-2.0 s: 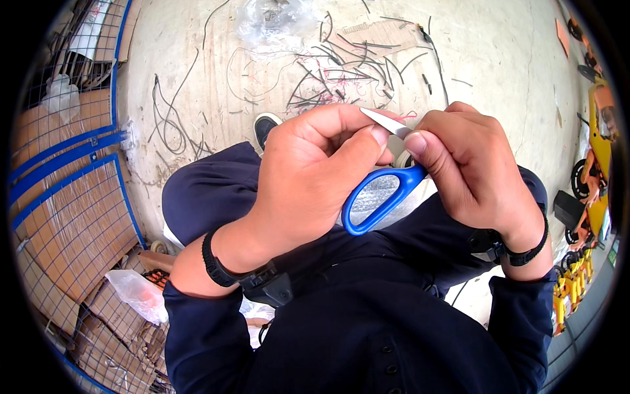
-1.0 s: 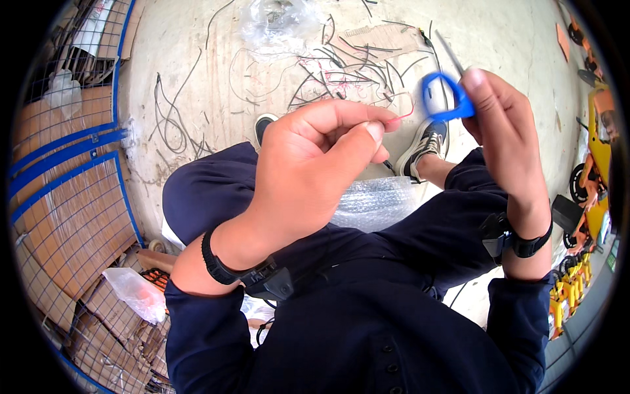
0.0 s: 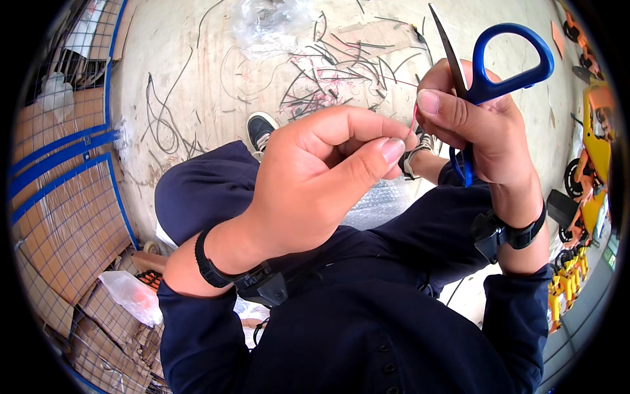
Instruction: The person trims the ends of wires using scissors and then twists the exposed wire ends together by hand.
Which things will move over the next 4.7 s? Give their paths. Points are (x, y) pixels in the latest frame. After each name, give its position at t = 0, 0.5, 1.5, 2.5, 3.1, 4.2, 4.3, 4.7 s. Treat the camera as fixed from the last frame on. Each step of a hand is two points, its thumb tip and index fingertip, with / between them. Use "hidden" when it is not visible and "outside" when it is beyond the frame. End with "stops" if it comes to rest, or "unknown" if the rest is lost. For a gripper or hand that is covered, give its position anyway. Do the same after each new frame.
blue-handled scissors: (471, 98) (470, 114) (420, 169) (447, 145) (415, 165) (414, 165) (413, 165) (413, 159)
thin red wire: (411, 126) (401, 127) (400, 121) (400, 114) (406, 114) (404, 112) (406, 113) (400, 106)
left hand: (394, 146)/(402, 130) (390, 148)/(405, 130) (383, 140)/(400, 122) (382, 138)/(403, 128) (385, 139)/(406, 126) (384, 137)/(405, 121) (384, 135)/(404, 121) (381, 131)/(398, 127)
right hand: (422, 98)/(427, 111) (422, 124)/(421, 114) (422, 151)/(423, 147) (453, 110)/(447, 123) (416, 144)/(419, 143) (414, 141)/(417, 145) (414, 138)/(417, 144) (415, 129)/(416, 139)

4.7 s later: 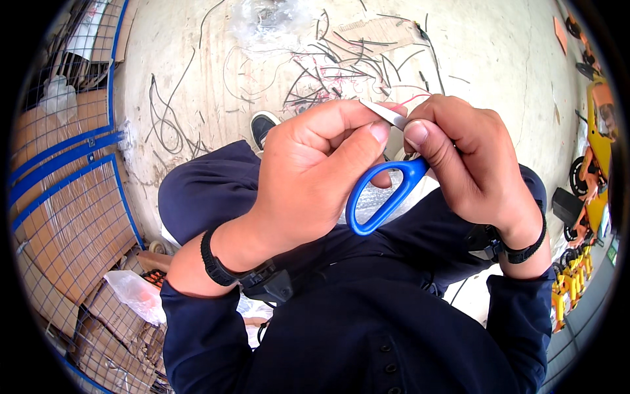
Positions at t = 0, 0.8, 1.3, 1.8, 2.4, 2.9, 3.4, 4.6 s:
blue-handled scissors: (414, 158) (437, 154) (413, 165) (439, 112) (464, 112) (490, 141) (479, 147) (480, 176)
thin red wire: (401, 104) (395, 107) (401, 111) (390, 125) (406, 126) (414, 136) (407, 139) (406, 131)
left hand: (380, 129)/(399, 125) (378, 129)/(397, 117) (381, 134)/(402, 123) (379, 136)/(393, 120) (386, 145)/(402, 133) (381, 149)/(390, 135) (373, 150)/(378, 135) (389, 137)/(397, 135)
right hand: (416, 128)/(418, 138) (443, 115)/(441, 135) (415, 138)/(418, 141) (447, 82)/(443, 108) (417, 128)/(417, 108) (430, 134)/(435, 121) (424, 141)/(421, 131) (424, 133)/(430, 115)

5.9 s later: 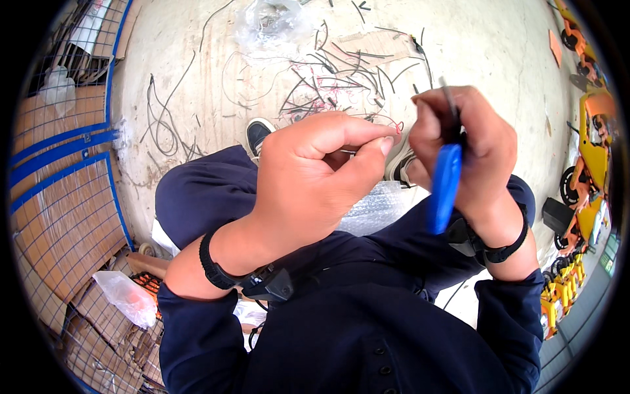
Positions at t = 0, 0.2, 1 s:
blue-handled scissors: (450, 153) (477, 148) (436, 176)
right hand: (415, 122)/(428, 109) (421, 116)/(428, 108) (401, 143)/(411, 130)

